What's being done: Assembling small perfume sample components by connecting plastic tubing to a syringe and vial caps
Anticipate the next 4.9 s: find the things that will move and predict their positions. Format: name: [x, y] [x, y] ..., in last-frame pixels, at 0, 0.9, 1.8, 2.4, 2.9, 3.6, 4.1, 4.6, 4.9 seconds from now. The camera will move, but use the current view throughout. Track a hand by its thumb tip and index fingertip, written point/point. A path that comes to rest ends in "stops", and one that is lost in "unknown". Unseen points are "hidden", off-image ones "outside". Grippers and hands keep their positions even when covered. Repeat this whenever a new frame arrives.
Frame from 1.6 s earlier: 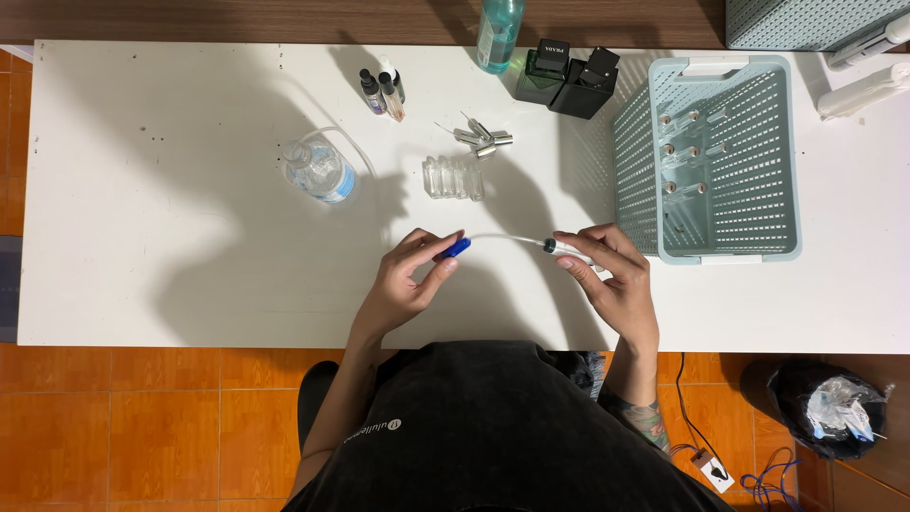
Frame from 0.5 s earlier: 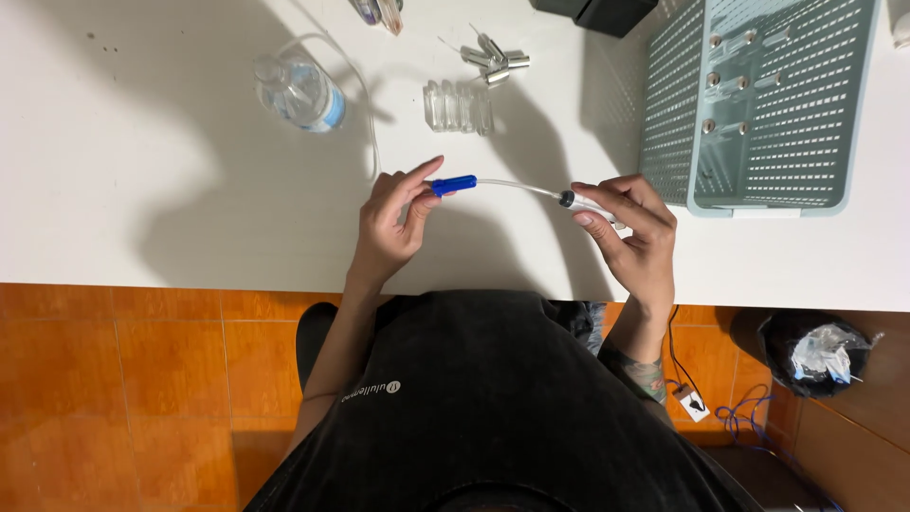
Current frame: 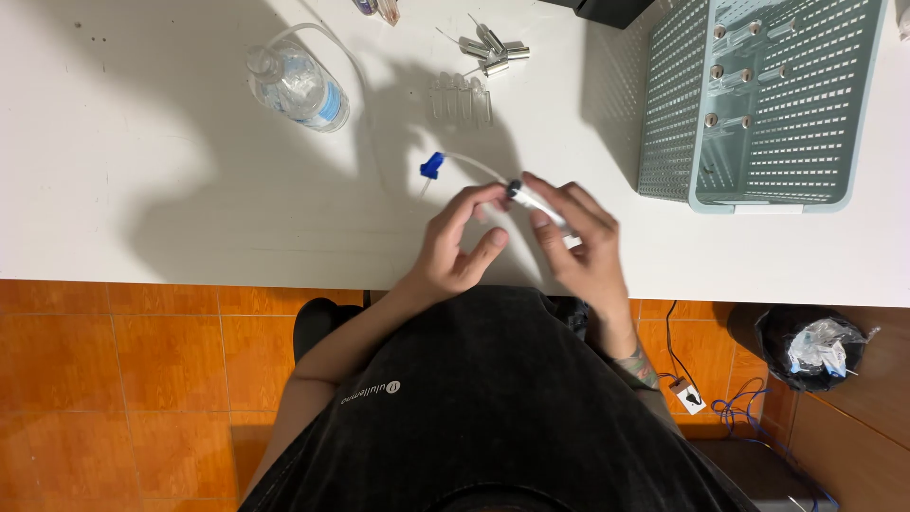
clear plastic syringe: [540, 208] [491, 191] [485, 201] [487, 205] [486, 204] [483, 203] [480, 195] [484, 199] [473, 175]
clear tubing with blue clamp: [432, 166] [412, 138] [402, 129] [405, 130] [402, 128] [397, 121] [390, 110] [395, 110] [394, 78]
left hand: [506, 233]/[507, 192] [464, 164]/[504, 168] [453, 176]/[492, 180] [452, 177]/[491, 182] [448, 174]/[486, 181] [441, 162]/[477, 171] [429, 146]/[467, 156] [431, 144]/[476, 152] [397, 89]/[454, 128]
right hand: [537, 212]/[530, 181] [506, 220]/[507, 227] [505, 233]/[508, 249] [512, 241]/[511, 252] [514, 245]/[516, 258] [512, 247]/[515, 262] [509, 245]/[512, 257] [513, 251]/[520, 267] [519, 242]/[524, 194]

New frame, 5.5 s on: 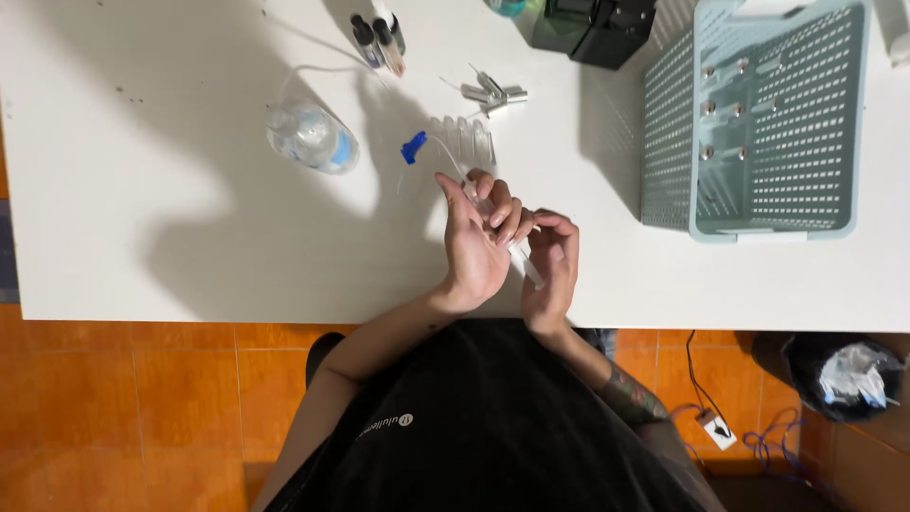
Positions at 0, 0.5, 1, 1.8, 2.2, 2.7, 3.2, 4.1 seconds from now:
clear plastic syringe: [505, 239] [511, 239] [511, 240] [509, 238] [506, 236] [507, 235] [487, 219] [494, 221]
left hand: [433, 178]/[484, 196] [446, 193]/[494, 202] [450, 195]/[497, 203] [452, 199]/[498, 205] [450, 199]/[496, 205] [453, 199]/[497, 207] [425, 172]/[472, 178] [452, 187]/[491, 204]
right hand: [563, 249]/[540, 220] [563, 247]/[541, 228] [558, 246]/[539, 227] [539, 238]/[528, 219] [527, 235]/[520, 217] [518, 238]/[516, 216] [510, 260]/[505, 259] [517, 256]/[508, 269]

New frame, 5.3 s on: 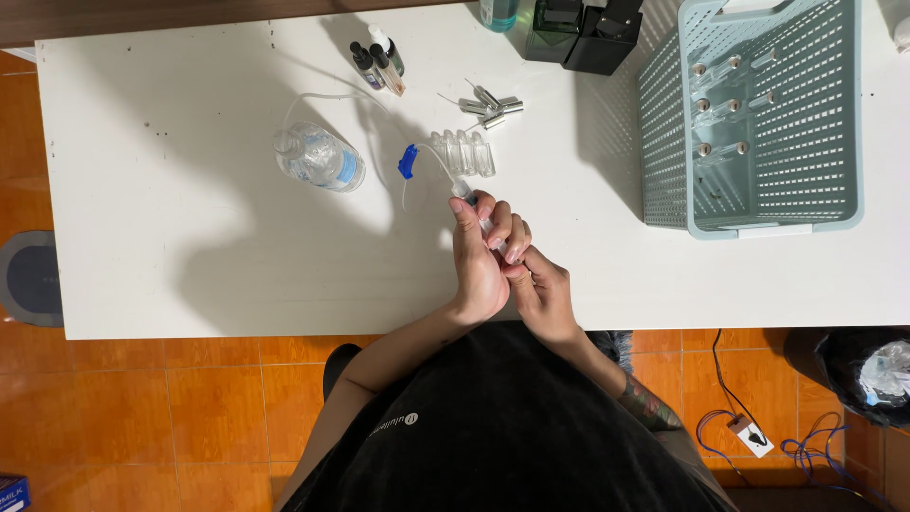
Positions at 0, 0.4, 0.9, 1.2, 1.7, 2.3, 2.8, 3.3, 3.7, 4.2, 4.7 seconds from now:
clear plastic syringe: [491, 232] [490, 232] [487, 234] [485, 232] [483, 230] [485, 232] [485, 231] [529, 213] [592, 219] [619, 168] [613, 160]
clear tubing with blue clamp: [408, 161] [407, 162] [403, 158] [403, 156] [402, 154] [402, 153] [403, 152] [413, 168] [442, 219] [489, 242] [499, 252]
left hand: [447, 203]/[487, 215] [446, 202]/[485, 216] [439, 190]/[478, 207] [438, 188]/[474, 205] [435, 184]/[472, 202] [434, 183]/[471, 201] [434, 181]/[471, 199] [477, 185]/[512, 182] [534, 221]/[554, 215] [530, 224]/[538, 210] [534, 221]/[543, 218]
right hand: [510, 263]/[506, 276] [509, 263]/[506, 275] [505, 259]/[503, 272] [508, 264]/[505, 276] [508, 266]/[506, 279] [507, 269]/[509, 284] [509, 270]/[509, 289] [579, 271]/[566, 242] [571, 225]/[577, 210] [610, 191]/[594, 160] [609, 177]/[586, 158]

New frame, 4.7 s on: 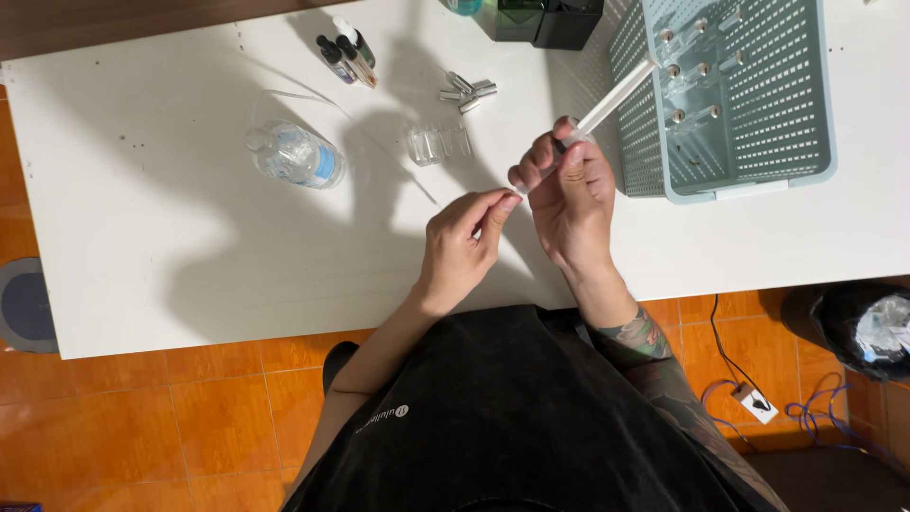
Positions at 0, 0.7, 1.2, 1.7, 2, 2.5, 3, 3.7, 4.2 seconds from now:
clear plastic syringe: [580, 131] [519, 176] [502, 204] [506, 202] [510, 206] [512, 205] [505, 200] [579, 181] [579, 201]
clear tubing with blue clamp: [476, 232] [453, 204] [463, 205] [460, 198] [462, 199] [462, 199] [471, 198] [391, 244] [420, 236]
left hand: [507, 198]/[517, 194] [436, 172]/[453, 171] [454, 188]/[475, 175] [445, 178]/[455, 159] [446, 182]/[452, 154] [447, 184]/[454, 156] [464, 193]/[471, 175] [399, 240]/[424, 234] [445, 181]/[413, 126]
right hand: [577, 147]/[554, 132] [479, 207]/[485, 167] [452, 221]/[455, 195] [459, 219]/[454, 194] [468, 215]/[458, 192] [465, 214]/[459, 197] [468, 203]/[469, 205] [576, 185]/[557, 173] [562, 205]/[563, 192]

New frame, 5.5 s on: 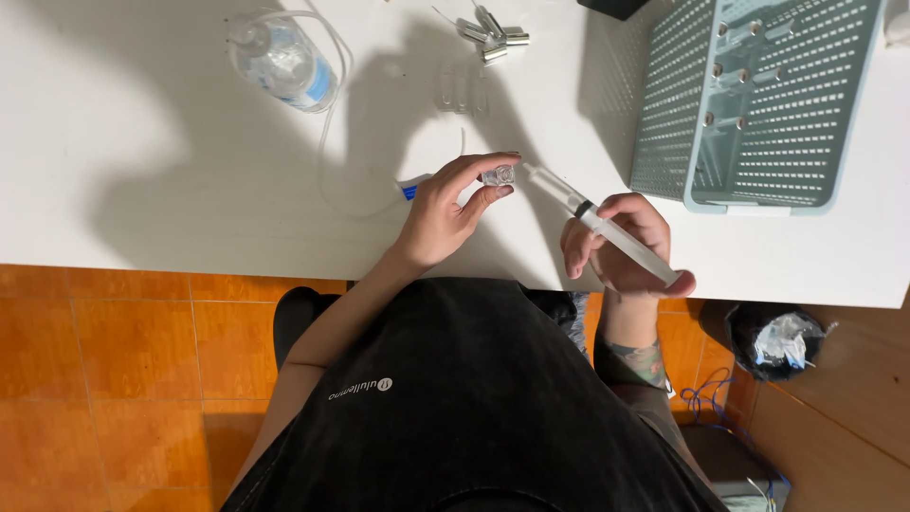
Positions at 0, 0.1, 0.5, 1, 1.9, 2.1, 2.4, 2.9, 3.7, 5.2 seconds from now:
clear plastic syringe: [597, 223] [600, 223] [603, 219] [611, 212] [609, 212] [608, 212] [608, 211] [605, 211] [534, 143] hidden
small clear glass vial: [496, 176] [503, 177] [505, 179] [506, 181] [509, 183] [509, 184] [510, 185] [510, 186] [454, 164] [413, 165]
left hand: [506, 185]/[516, 158] [512, 188]/[520, 163] [513, 189]/[522, 164] [510, 193]/[522, 163] [513, 193]/[525, 166] [512, 193]/[525, 166] [514, 194]/[526, 167] [513, 194]/[525, 168] [469, 173]/[469, 147] [429, 171]/[424, 145]
right hand: [694, 305]/[605, 213] [702, 300]/[605, 214] [720, 265]/[606, 212] [732, 246]/[613, 203] [720, 238]/[617, 202] [716, 237]/[619, 203] [710, 234]/[617, 203] [701, 231]/[617, 206] [650, 136]/[546, 120] [216, 2]/[209, 19]

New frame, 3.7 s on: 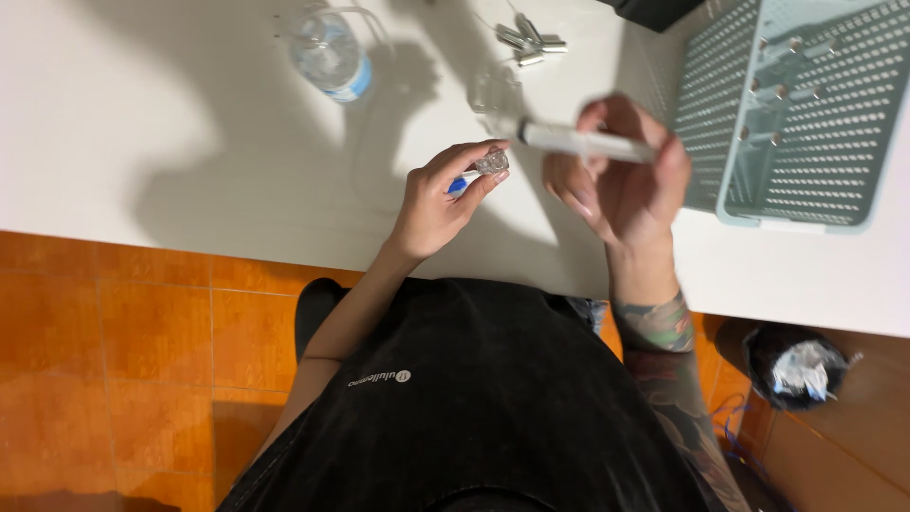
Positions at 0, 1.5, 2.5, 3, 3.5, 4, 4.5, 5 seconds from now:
clear plastic syringe: [576, 141] hidden [625, 115] stops
small clear glass vial: [491, 161] [446, 160] [450, 155] [480, 151] [503, 160] [516, 170] [528, 182] [532, 189]
silver spray cap: [553, 47] [553, 47] [557, 50] [583, 63] [537, 149] [545, 166] [552, 180] [563, 191]
left hand: [499, 174]/[501, 148] [459, 171]/[457, 145] [463, 168]/[460, 146] [490, 163]/[491, 135] [513, 175]/[514, 145] [528, 183]/[534, 152] [540, 192]/[548, 165] [539, 199]/[551, 174]
right hand: [687, 142]/[582, 124] outside/[273, 12] [572, 69]/[571, 36] [586, 69]/[583, 55] [543, 155]/[538, 137] [526, 177]/[549, 155] [543, 205]/[565, 166] [549, 214]/[574, 188]

